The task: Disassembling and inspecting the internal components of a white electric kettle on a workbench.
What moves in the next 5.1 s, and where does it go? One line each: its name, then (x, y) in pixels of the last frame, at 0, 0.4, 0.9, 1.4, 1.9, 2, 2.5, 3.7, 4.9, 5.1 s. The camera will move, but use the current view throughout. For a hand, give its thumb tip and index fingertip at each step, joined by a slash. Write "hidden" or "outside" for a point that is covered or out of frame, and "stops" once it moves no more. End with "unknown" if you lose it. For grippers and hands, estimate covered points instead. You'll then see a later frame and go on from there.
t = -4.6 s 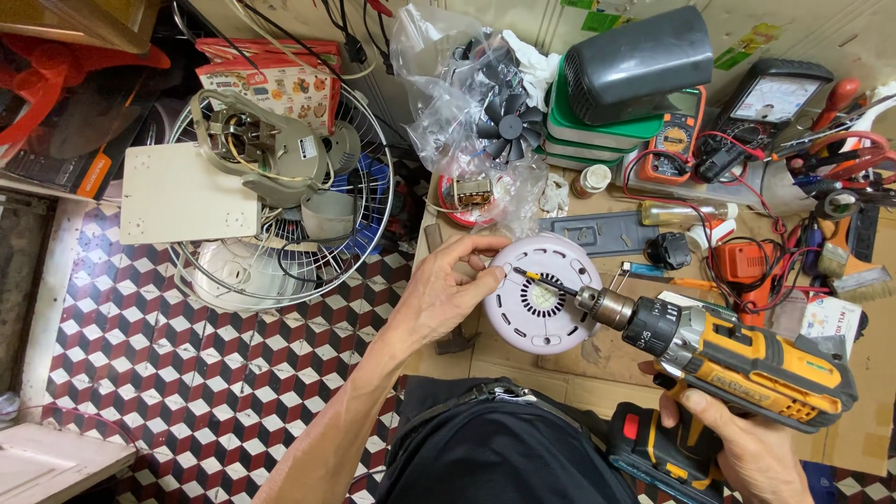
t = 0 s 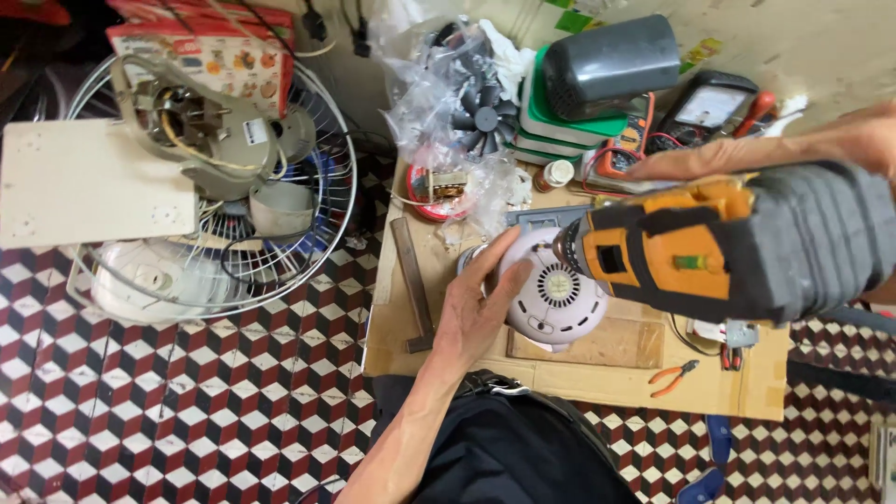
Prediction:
white electric kettle: (554, 288) (554, 283) (517, 278) (507, 289) (561, 310) (594, 274) (652, 296) (623, 349) (587, 322) (587, 322)
yellow and black cordless drill: hidden (834, 299) (646, 321) (655, 323) stops
left hand: (525, 270)/(515, 232) (539, 264)/(537, 228) (511, 261)/(488, 225) (492, 241)/(491, 240) (566, 265)/(545, 237) (608, 285)/(570, 226) (630, 349)/(621, 250) (580, 337)/(578, 318) (640, 410)/(626, 369) (673, 398)/(646, 361)

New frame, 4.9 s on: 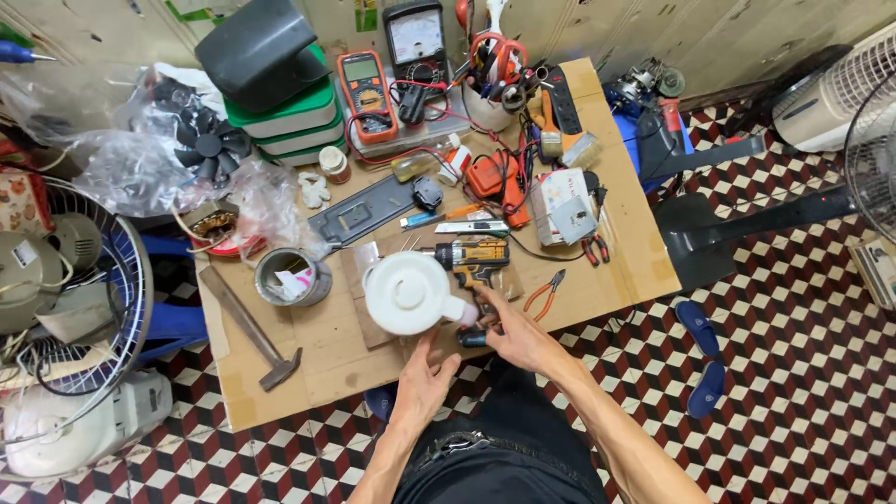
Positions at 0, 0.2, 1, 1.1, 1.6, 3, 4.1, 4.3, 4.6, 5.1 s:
left hand: (455, 357)/(441, 325) (480, 331)/(450, 309) (454, 312)/(435, 313) (452, 310)/(433, 309) (457, 322)/(442, 321) outside outside outside (21, 487)/(19, 489) (2, 494)/(9, 485)
right hand: (494, 328)/(484, 282) (556, 287)/(551, 259) (556, 271)/(548, 262) (554, 278)/(545, 270) (526, 312)/(514, 309) outside outside/(43, 492) outside/(61, 484) (49, 503)/(78, 483) outside/(8, 478)

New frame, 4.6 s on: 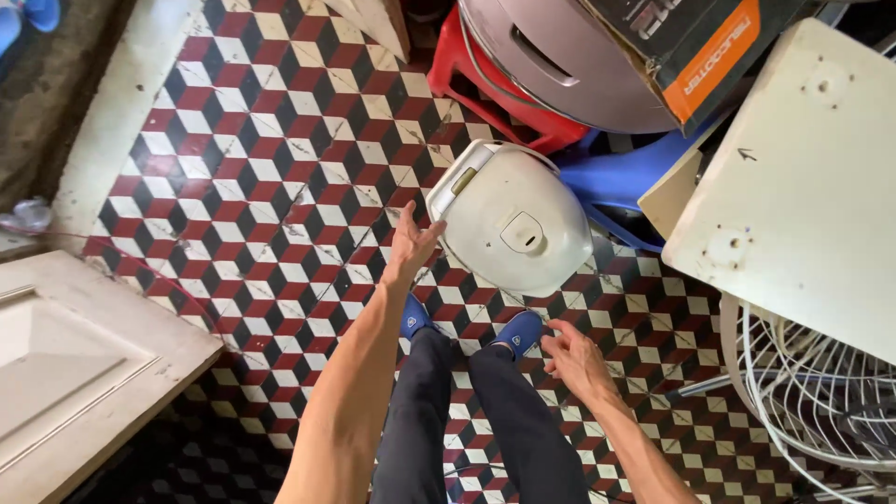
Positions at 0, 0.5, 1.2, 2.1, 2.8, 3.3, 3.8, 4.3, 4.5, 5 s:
black power cord: hidden hidden hidden (496, 215) (296, 279) (337, 325) (481, 486) outside outside outside
white rice cooker with hinged lid: (511, 220) (511, 220) (501, 226) (523, 228) (508, 206) (523, 205) stops
left hand: (443, 223)/(412, 202) (498, 267)/(492, 251) (490, 228)/(453, 181) (502, 261)/(495, 248) (228, 300)/(275, 311) (253, 358)/(303, 376) (388, 488)/outside outside outside outside
right hand: (545, 340)/(549, 325) (565, 299)/(559, 290) (530, 284)/(546, 266) (547, 292)/(617, 273) (475, 232)/(492, 196) (462, 292)/(465, 311) (731, 450)/(704, 434) outside outside outside

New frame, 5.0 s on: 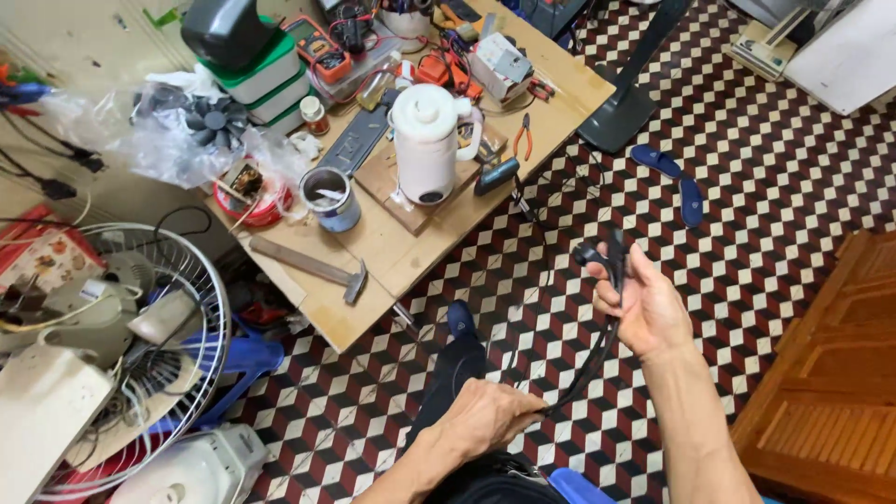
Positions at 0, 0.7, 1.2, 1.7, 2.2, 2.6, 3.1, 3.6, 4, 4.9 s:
white electric kettle: (427, 143) (427, 143) (386, 169) (388, 195) (384, 205) (386, 207) (385, 217) (388, 220) (392, 211) (402, 182)
black power cord: (595, 343) outside (521, 22) (513, 77) (515, 59) (517, 56) (514, 59) (510, 62) (511, 69) (513, 61)
left hand: (535, 414)/(539, 402) (510, 152)/(472, 153) (404, 158)/(419, 163) (375, 209)/(396, 219) (352, 214)/(372, 228) (355, 225)/(377, 236) (356, 240)/(379, 250) (362, 245)/(385, 254) (373, 228)/(394, 237) (412, 177)/(418, 190)
right hand: (638, 247)/(598, 253) outside (452, 28)/(446, 42) (443, 119)/(432, 126) (448, 157)/(438, 153) (446, 160)/(438, 156) (444, 160)/(436, 160) (437, 170)/(424, 170) (439, 179)/(435, 177) (443, 159)/(433, 153)

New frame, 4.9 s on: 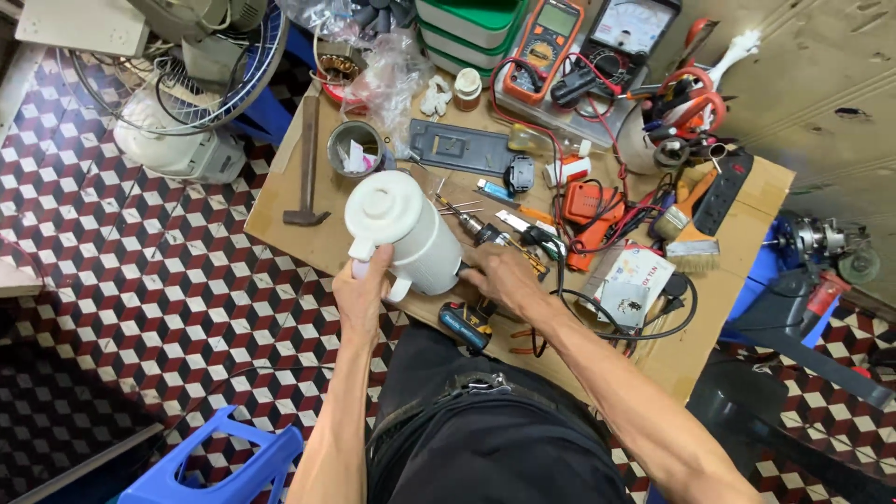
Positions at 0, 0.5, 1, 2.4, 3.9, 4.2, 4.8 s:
white electric kettle: (403, 234) (439, 249) (440, 259) (434, 259) (441, 234) (452, 240) (478, 248)
black power cord: (609, 322) (578, 301) (643, 375) (668, 324) (680, 301) stops
left hand: (384, 249)/(386, 259) (448, 299)/(446, 289) (440, 304)/(433, 293) (435, 318)/(415, 310) (427, 325)/(408, 294) (377, 297)/(370, 281) (367, 265)/(371, 250)
right hand: (469, 266)/(475, 251) (563, 240)/(559, 231) (819, 306)/(820, 305) (731, 221)/(732, 222) (531, 322)/(530, 299) (405, 310)/(419, 300) (475, 286)/(500, 257)

